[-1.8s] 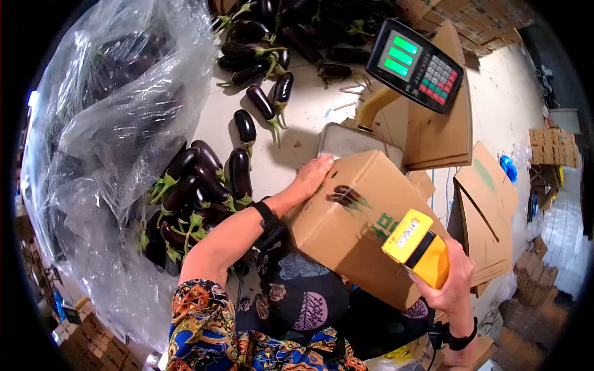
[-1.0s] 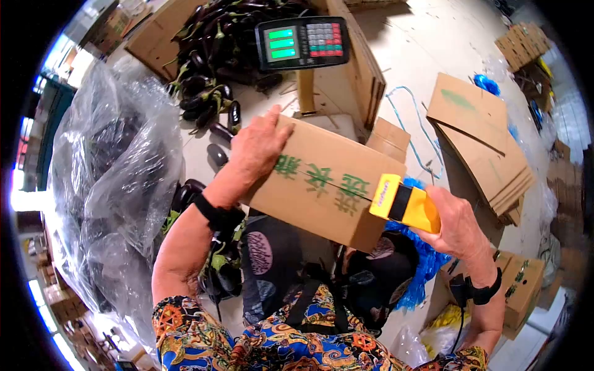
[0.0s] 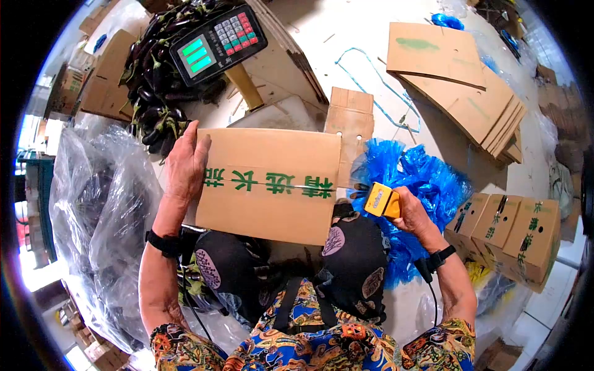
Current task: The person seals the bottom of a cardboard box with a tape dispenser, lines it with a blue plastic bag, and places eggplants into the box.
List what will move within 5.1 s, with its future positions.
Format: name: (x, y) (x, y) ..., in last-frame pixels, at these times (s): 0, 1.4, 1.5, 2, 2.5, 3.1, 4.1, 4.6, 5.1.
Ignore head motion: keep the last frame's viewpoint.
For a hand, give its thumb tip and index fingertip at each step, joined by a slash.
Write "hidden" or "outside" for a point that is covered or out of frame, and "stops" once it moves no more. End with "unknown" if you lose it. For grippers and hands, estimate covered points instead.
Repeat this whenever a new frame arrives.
cardboard box with green print: (267, 185) (260, 174) (262, 174) (248, 179) (248, 181) (260, 196) (278, 184) (293, 196) (299, 187)
yellow tape dispenser: (382, 202) (342, 138) (348, 142) stops
left hand: (205, 138)/(194, 120) (192, 136)/(185, 127) (193, 135)/(185, 125) (168, 150)/(168, 141) (160, 162)/(178, 163) (220, 164)/(220, 163) (240, 176)/(243, 180) (272, 254)/(275, 218) (294, 283)/(302, 261)
right hand: (391, 214)/(394, 195) (345, 127)/(351, 129) (348, 126)/(344, 134) (318, 170)/(326, 164) (348, 176)/(331, 140) (289, 191)/(314, 150) (306, 173)/(310, 171) (428, 184)/(427, 182) (406, 230)/(410, 225)

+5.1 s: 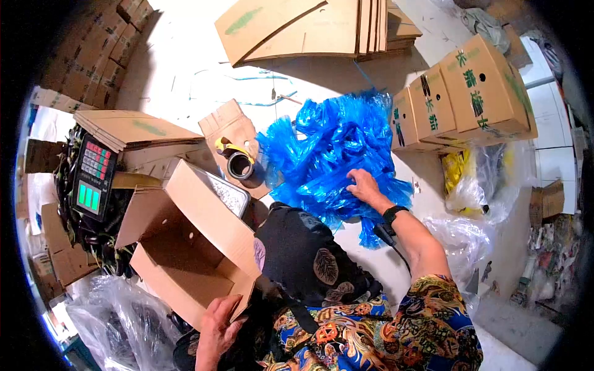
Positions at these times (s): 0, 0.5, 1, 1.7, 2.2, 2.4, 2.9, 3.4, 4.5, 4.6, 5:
cardboard box with green print: (193, 246) (191, 243) (178, 264) stops
blue plastic bag: hidden hidden (326, 185) (331, 161) (244, 224) (194, 249) (188, 265) (183, 281) (182, 293) (180, 294) (186, 314)
left hand: (244, 319)/(238, 298) (238, 320)/(230, 295) (233, 309)/(227, 289) (217, 299)/(214, 279) (210, 207)/(218, 170) (133, 232)/(141, 224) (133, 249)/(134, 246) (157, 260)/(130, 230) (140, 256)/(148, 254) (138, 262)/(132, 256) (182, 296)/(170, 282)
right hand: (347, 186)/(349, 178) (306, 168)/(301, 157) (345, 183)/(348, 185) (343, 139)/(348, 135) (206, 197)/(192, 179) (240, 213)/(220, 193) (224, 230)/(236, 224) (187, 245)/(193, 232) (189, 312)/(178, 280) (173, 294)/(173, 284) (151, 306)/(154, 294)

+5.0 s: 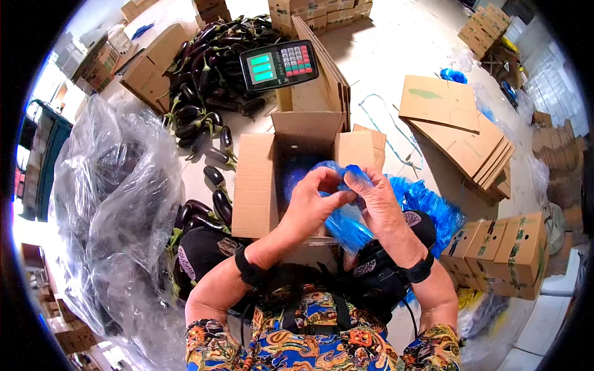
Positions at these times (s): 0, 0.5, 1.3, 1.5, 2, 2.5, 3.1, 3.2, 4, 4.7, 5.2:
blue plastic bag: (339, 206) (328, 187) (306, 185) (307, 168) (308, 163) (299, 144) (301, 151) (299, 154) (309, 193) (296, 182) (299, 185)
left hand: (351, 194)/(343, 180) (279, 157)/(284, 157) (220, 118)/(217, 118) (231, 105)/(226, 107) (243, 128)/(239, 128) (252, 146)/(249, 112) (264, 161)/(265, 163) (258, 161)/(260, 165) (276, 282)/(274, 279) (211, 204)/(212, 194) (221, 213)/(222, 217)
right hand: (351, 173)/(346, 171) (389, 163)/(390, 158) (400, 127)/(399, 134) (390, 117)/(391, 124) (373, 133)/(373, 134) (367, 140)/(375, 137) (326, 185)/(327, 167) (318, 198)/(329, 164) (372, 265)/(371, 265) (356, 242)/(356, 235) (338, 206)/(332, 199)

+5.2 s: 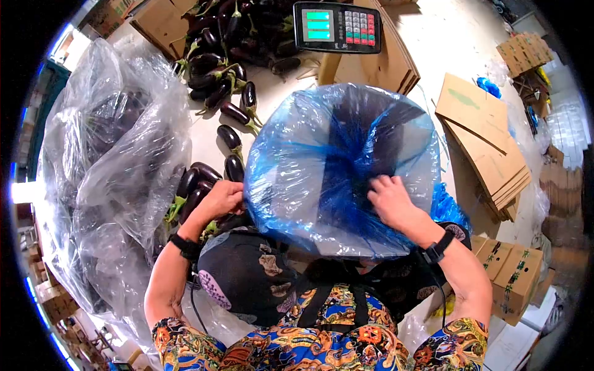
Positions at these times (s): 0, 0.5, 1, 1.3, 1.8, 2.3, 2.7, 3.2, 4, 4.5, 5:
cardboard box with green print: (343, 174) (351, 171) (351, 184) (346, 174) (349, 165) stops
blue plastic bag: (343, 172) (351, 171) (351, 183) (344, 173) (358, 153) (355, 154) (348, 166) stops
purple eggplant: hidden hidden hidden hidden (173, 250) (195, 262) (180, 200) (367, 166) hidden hidden hidden
purple eggplant: hidden hidden hidden hidden (208, 272) hidden hidden hidden (217, 244) (216, 200) (370, 150)
left hand: (244, 191)/(243, 195) (287, 182)/(289, 174) (282, 201)/(292, 199) (288, 197)/(296, 196) (164, 252)/(162, 248) (186, 254)/(178, 245) (158, 215)/(155, 190) (241, 190)/(232, 158) (218, 253)/(227, 242) (193, 200)/(233, 197) (229, 173)/(242, 170)
right hand: (381, 204)/(376, 194) (386, 170)/(413, 140) (389, 192)/(406, 178) (351, 193)/(354, 182) (353, 194)/(350, 192) (339, 199)/(334, 192) (335, 178)/(333, 174) (373, 148)/(357, 161) (347, 165)/(348, 162) (328, 162)/(311, 127) (367, 163)/(374, 162)

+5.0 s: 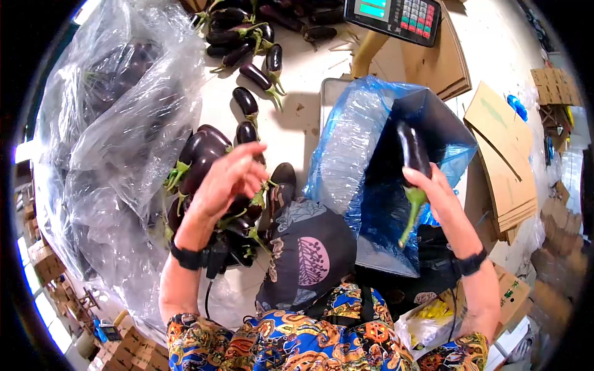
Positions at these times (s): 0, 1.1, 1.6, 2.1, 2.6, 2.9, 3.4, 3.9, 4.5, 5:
purple eggplant: (199, 217) (199, 217) (199, 213) (187, 214) (309, 103) (419, 147) hidden hidden hidden hidden
left hand: (249, 154)/(263, 149) (220, 244)/(213, 235) (211, 216)/(211, 217) (190, 235)/(197, 223) (291, 133)/(296, 122) (425, 156)/(402, 150) (390, 189)/(390, 153) (356, 179)/(357, 171) (362, 178)/(370, 173) (366, 177)/(380, 171)
right hand: (407, 170)/(410, 167) (392, 156)/(388, 154) (386, 162)/(382, 163) (380, 150)/(387, 149) (439, 152)/(442, 150) (445, 163)/(450, 158) (430, 167)/(438, 152) (423, 169)/(434, 160) stops

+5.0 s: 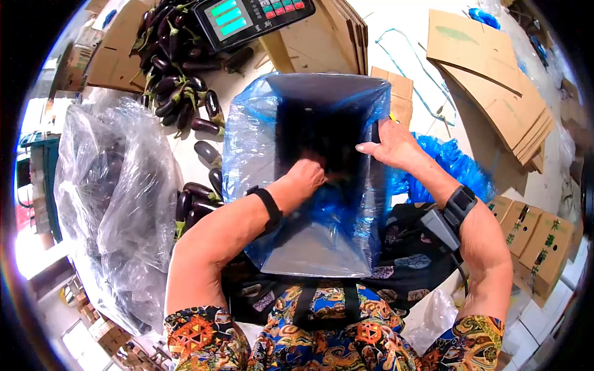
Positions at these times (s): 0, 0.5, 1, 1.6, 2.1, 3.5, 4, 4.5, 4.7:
purple eggplant: (202, 281) (202, 281) (202, 281) (202, 281) (202, 281) (157, 268) (206, 244) (324, 215) (327, 212)
left hand: (320, 176)/(335, 164) (323, 179)/(323, 176) (339, 179)/(347, 171) (344, 177)/(347, 160) (162, 241)/(163, 232) (155, 272)/(165, 245) (225, 248)/(242, 191) (316, 230)/(320, 204) (324, 232)/(328, 205)
right hand: (360, 147)/(381, 132) (360, 146)/(378, 135) (360, 145)/(380, 135) (362, 146)/(377, 121) (317, 271)/(311, 224) (301, 235)/(301, 213) (329, 270)/(322, 258) (336, 267)/(343, 260) (336, 267)/(341, 260)

